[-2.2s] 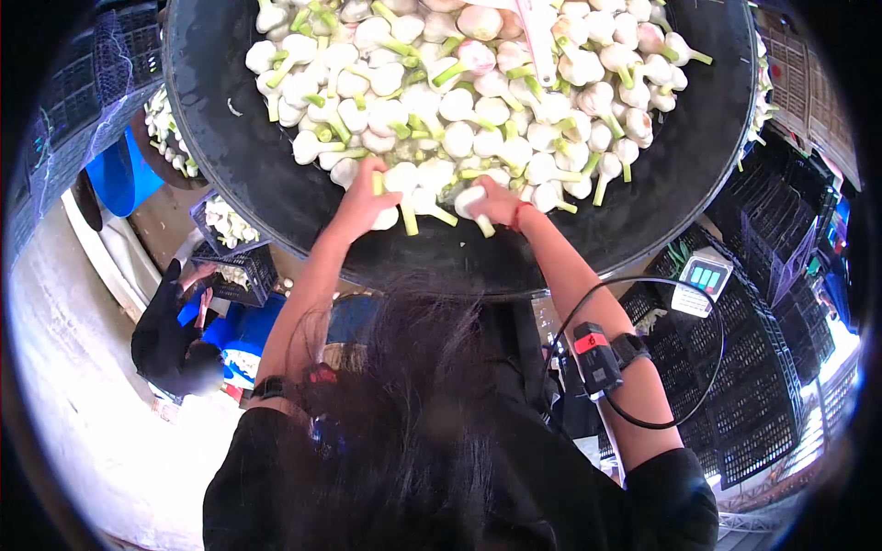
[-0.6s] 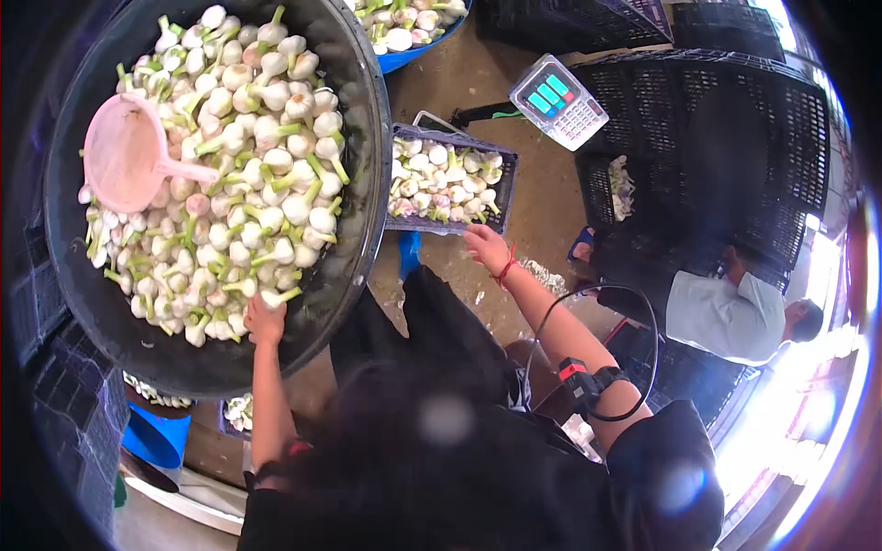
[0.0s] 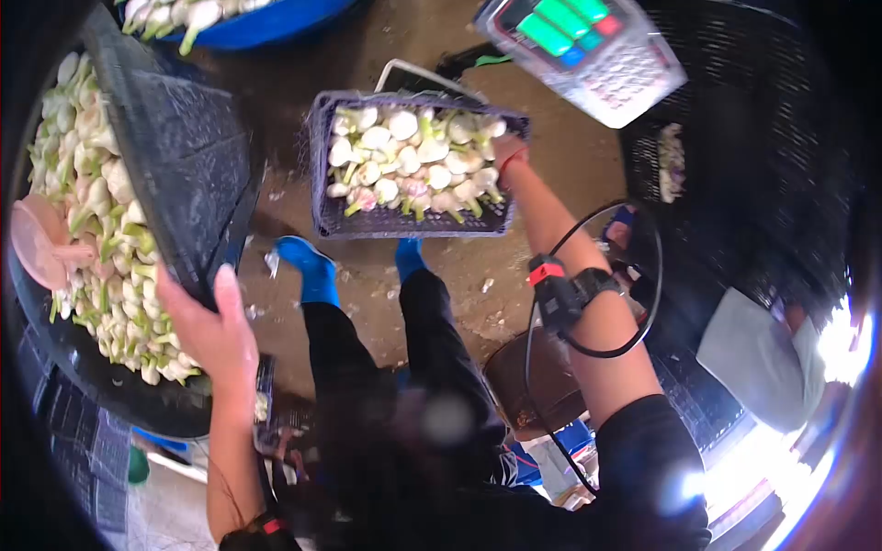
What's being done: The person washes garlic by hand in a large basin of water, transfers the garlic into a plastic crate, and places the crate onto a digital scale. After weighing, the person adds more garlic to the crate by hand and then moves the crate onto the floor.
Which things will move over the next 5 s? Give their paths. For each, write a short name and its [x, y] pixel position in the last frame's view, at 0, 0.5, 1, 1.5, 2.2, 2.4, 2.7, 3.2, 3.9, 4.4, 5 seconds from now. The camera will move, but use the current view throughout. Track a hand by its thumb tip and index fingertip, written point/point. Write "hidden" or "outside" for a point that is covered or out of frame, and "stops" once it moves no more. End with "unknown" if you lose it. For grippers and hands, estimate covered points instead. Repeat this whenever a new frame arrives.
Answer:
handful of garlic bulbs: hidden hidden hidden hidden hidden hidden hidden [169, 326] [139, 362] [258, 442] hidden
left hand: [219, 268]/[161, 261] [212, 271]/[160, 268] [209, 274]/[155, 274] [224, 279]/[164, 268] [204, 346]/[199, 337] [156, 377]/[156, 368] [155, 346]/[152, 333] [140, 354]/[146, 342] [123, 366]/[131, 350] [217, 444]/[223, 396] [155, 355]/[147, 347]
right hand: [486, 136]/[500, 137] [384, 184]/[391, 161] [483, 116]/[490, 124] [512, 157]/[514, 153] [151, 401]/[136, 385] [172, 332]/[166, 307] [179, 336]/[190, 322] [163, 284]/[171, 256] [133, 363]/[132, 338] [254, 476]/[247, 381] [149, 400]/[136, 380]

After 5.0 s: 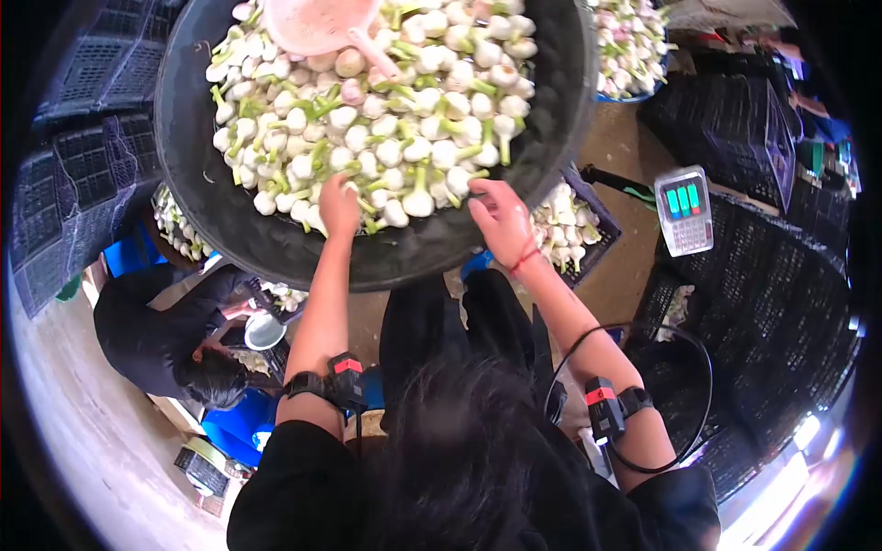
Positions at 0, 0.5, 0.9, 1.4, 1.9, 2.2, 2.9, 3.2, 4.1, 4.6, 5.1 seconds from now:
handful of garlic bulbs: hidden hidden hidden [404, 159] [386, 174] [418, 171] [543, 270] [592, 253] hidden hidden hidden
white garlic bulb: hidden hidden hidden hidden hidden hidden [315, 173] [408, 228] [344, 360] [238, 382] hidden
left hand: [352, 186]/[344, 176] [309, 160]/[303, 148] [273, 126]/[265, 110] [319, 135]/[311, 126] [369, 155]/[369, 135] [351, 113]/[351, 122] [313, 145]/[323, 150] [395, 189]/[407, 196] [327, 350]/[330, 345] [233, 387]/[241, 377] [222, 299]/[214, 291]
right hand: [475, 205]/[474, 186] [376, 184]/[377, 154] [394, 155]/[403, 127] [407, 129]/[387, 138] [416, 130]/[372, 140] [466, 130]/[417, 130] [593, 258]/[562, 230] [620, 261]/[598, 257] [389, 366]/[383, 326] [270, 301]/[275, 280] [353, 240]/[363, 226]

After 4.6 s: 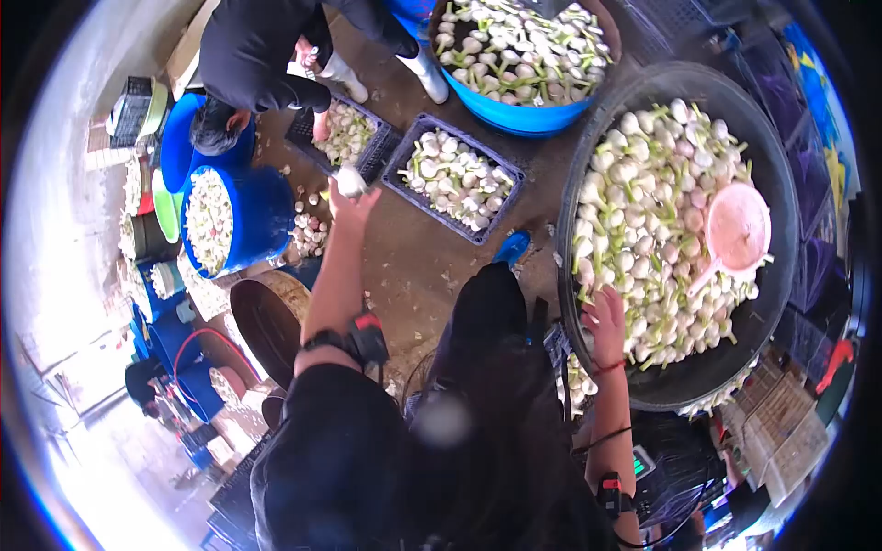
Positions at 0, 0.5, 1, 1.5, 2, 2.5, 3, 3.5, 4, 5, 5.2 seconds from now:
handful of garlic bulbs: hidden hidden hidden hidden [621, 187] [611, 198] [627, 234] [627, 219] [624, 230] hidden hidden
left hand: [343, 178]/[355, 180] [581, 233]/[580, 215] [605, 276]/[607, 257] [631, 173]/[625, 168] [622, 187]/[618, 175] [607, 188]/[611, 165] [618, 199]/[615, 186] [622, 195]/[609, 203] [626, 209]/[622, 216] [644, 425]/[658, 414] [626, 343]/[640, 326]
right hand: [599, 300]/[601, 287] [625, 332]/[624, 325] [630, 338]/[636, 333] [651, 223]/[661, 216] [626, 202]/[632, 193] [626, 223]/[630, 207] [667, 267]/[652, 255] [661, 241]/[641, 234] [652, 240]/[640, 232] [566, 447]/[558, 443] [573, 454]/[564, 450]

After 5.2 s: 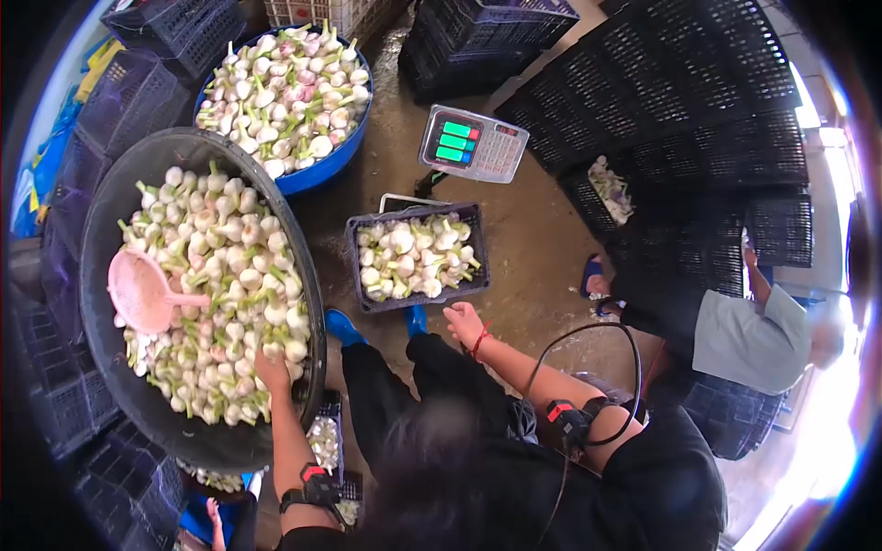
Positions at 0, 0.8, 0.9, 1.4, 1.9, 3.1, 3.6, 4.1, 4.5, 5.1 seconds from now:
left hand: [281, 352]/[261, 345] [321, 278]/[313, 268] [387, 252]/[380, 241] [386, 251]/[380, 244] [266, 318]/[258, 315] [442, 281]/[430, 280] [358, 298]/[356, 298] [374, 272]/[366, 264] [408, 261]/[403, 248] [421, 270]/[420, 266]
right hand: [445, 309]/[453, 307] [426, 321]/[433, 316] [429, 300]/[435, 288] [422, 243]/[432, 225] [393, 279]/[392, 263] [514, 295]/[515, 290] [470, 280]/[473, 282] [459, 255]/[459, 251] [450, 260]/[448, 252] [456, 261]/[456, 253]

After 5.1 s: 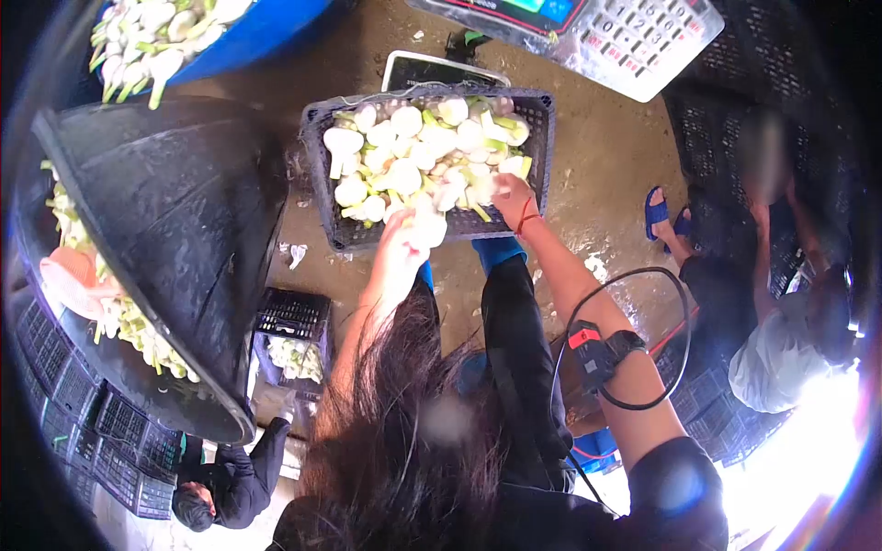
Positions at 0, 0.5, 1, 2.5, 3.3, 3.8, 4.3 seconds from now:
dark plastic crate of garlic: [427, 165] [409, 168] [400, 174] [392, 180] [418, 184] stops
white garlic bulb: [426, 227] [206, 400] hidden hidden hidden hidden hidden
large white garlic bulb: hidden hidden hidden hidden hidden [121, 307] [246, 459]
left hand: [417, 229]/[417, 217] [202, 399]/[189, 387] [198, 303]/[199, 282] [157, 310]/[144, 306] [146, 319]/[122, 314] [110, 312]/[112, 288] [276, 487]/[208, 438]
right hand: [494, 193]/[497, 178] [482, 215]/[482, 206] [450, 250]/[450, 250] [431, 261]/[433, 260] [343, 278]/[347, 271] [275, 305]/[278, 294] [244, 429]/[223, 429]

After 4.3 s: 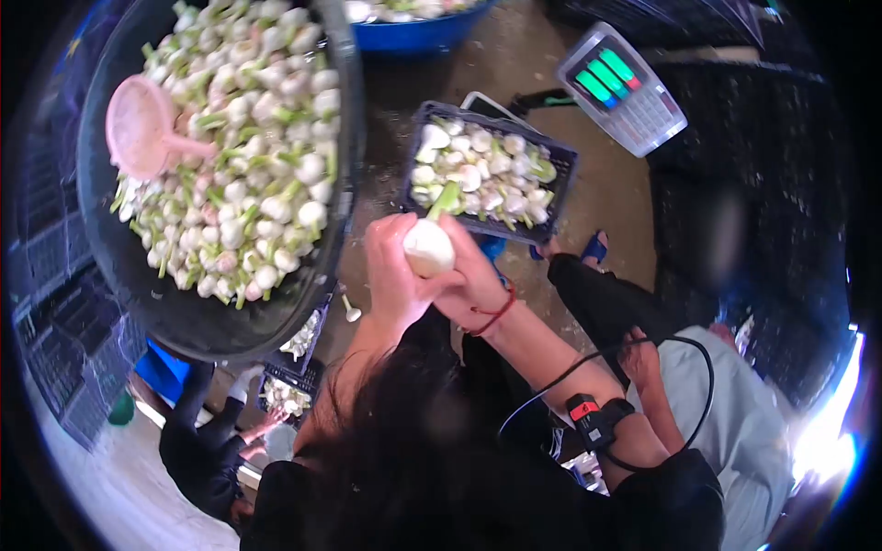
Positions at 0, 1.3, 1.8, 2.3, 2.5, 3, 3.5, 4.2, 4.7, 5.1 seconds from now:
dark plastic crate of garlic: [300, 335] [300, 335] [300, 335] [270, 278] [273, 278] [357, 257] [377, 251] [432, 239] [468, 212] [470, 210]
left hand: [457, 266]/[412, 217] [348, 336]/[350, 338] [362, 387]/[366, 387] [326, 253]/[324, 256] [326, 253]/[325, 254] [423, 243]/[421, 244] [375, 288]/[370, 289] [368, 268]/[372, 270] [397, 217]/[396, 220] [440, 224]/[428, 211]
right hand: [447, 219]/[410, 226] [547, 276]/[543, 278] [299, 218]/[317, 207] [294, 225]/[318, 207] [299, 220]/[324, 204] [306, 222]/[319, 203] [430, 215]/[437, 200] [508, 219]/[510, 213] [546, 217]/[546, 218] [477, 207]/[478, 197]

